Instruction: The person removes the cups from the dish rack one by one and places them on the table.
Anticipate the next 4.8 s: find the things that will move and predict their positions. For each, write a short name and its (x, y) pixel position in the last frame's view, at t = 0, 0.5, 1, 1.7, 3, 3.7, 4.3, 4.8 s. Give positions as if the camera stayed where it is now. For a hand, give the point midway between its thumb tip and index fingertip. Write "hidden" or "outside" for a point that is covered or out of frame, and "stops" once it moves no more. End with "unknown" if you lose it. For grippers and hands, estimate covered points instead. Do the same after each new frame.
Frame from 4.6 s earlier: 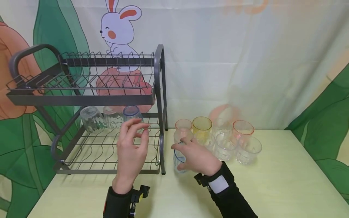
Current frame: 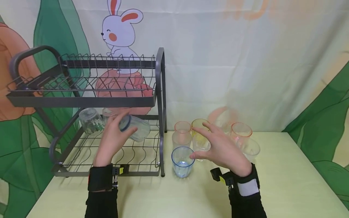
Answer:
blue transparent cup: (135, 127) (132, 132) (136, 136) (162, 140) (191, 141) (196, 142) (218, 150) (207, 159)
left hand: (133, 118) (124, 125) (128, 128) (151, 133) (175, 134) (178, 138) (170, 137) (166, 135)
right hand: (186, 139) (194, 133) (189, 135) (177, 137) (188, 137) (192, 137) (207, 142) (196, 152)

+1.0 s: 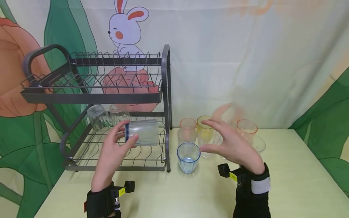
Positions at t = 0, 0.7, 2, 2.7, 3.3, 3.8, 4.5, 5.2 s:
blue transparent cup: (142, 133) (167, 136) (196, 138) (201, 139) (223, 148) (212, 156) (210, 161) (210, 163)
left hand: (135, 125) (156, 130) (180, 131) (183, 135) (175, 133) (171, 131) (173, 133) (159, 127)
right hand: (194, 132) (182, 134) (194, 134) (197, 134) (212, 140) (201, 149) (199, 152) (196, 152)

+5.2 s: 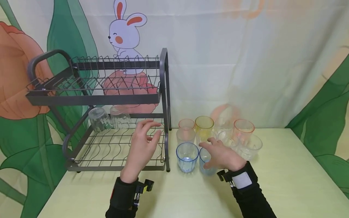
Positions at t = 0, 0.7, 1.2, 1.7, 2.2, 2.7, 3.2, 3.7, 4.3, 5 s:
clear glass cup: (121, 117) (121, 117) (122, 118) (123, 118) (124, 119) (126, 119) (130, 122) (131, 128) (164, 144) (179, 145)
left hand: (159, 127) (134, 113) (128, 107) (129, 104) (126, 110) (132, 108) (128, 112) (127, 119) (155, 131) (167, 132)
right hand: (195, 151) (199, 140) (203, 136) (206, 135) (207, 136) (207, 135) (212, 131) (208, 130) (198, 136) (180, 144)

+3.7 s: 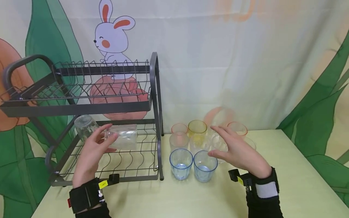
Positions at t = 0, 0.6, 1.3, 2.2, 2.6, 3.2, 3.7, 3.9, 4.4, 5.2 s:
clear glass cup: (121, 137) (156, 154) (172, 154) (178, 153) (183, 151) (202, 147) (222, 142) (227, 144) (232, 156) (226, 165)
left hand: (117, 127) (146, 138) (160, 139) (165, 138) (169, 137) (183, 138) (174, 142) (164, 138) (134, 129) (102, 121)
right hand: (201, 135) (192, 143) (173, 152) (175, 150) (179, 148) (198, 142) (214, 136) (216, 139) (216, 151) (212, 158)

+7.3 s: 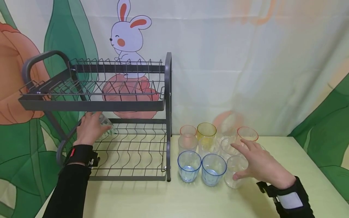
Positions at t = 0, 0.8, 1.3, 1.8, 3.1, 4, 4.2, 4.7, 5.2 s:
clear faceted glass cup: (103, 125) (108, 125) (129, 133) (155, 139) (187, 151) (194, 152) (196, 152) (205, 155) (229, 154)
left hand: (110, 117) (108, 115) (125, 123) (146, 131) (175, 136) (181, 139) (182, 140) (188, 142) (192, 146)
right hand: (221, 155) (218, 147) (213, 145) (203, 145) (188, 147) (190, 150) (191, 150) (199, 151) (221, 150)

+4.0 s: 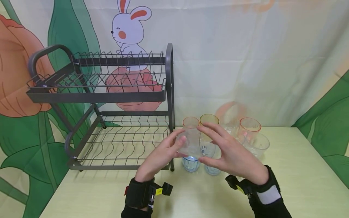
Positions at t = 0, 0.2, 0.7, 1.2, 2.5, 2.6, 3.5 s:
clear faceted glass cup: (195, 142) (196, 142) (205, 144) (228, 144) (274, 163) (272, 164) (264, 166)
left hand: (183, 130) (183, 131) (189, 133) (193, 137) (187, 145) stops
right hand: (191, 140) (193, 141) (200, 142) (222, 140) (258, 155) (255, 156) (248, 155)

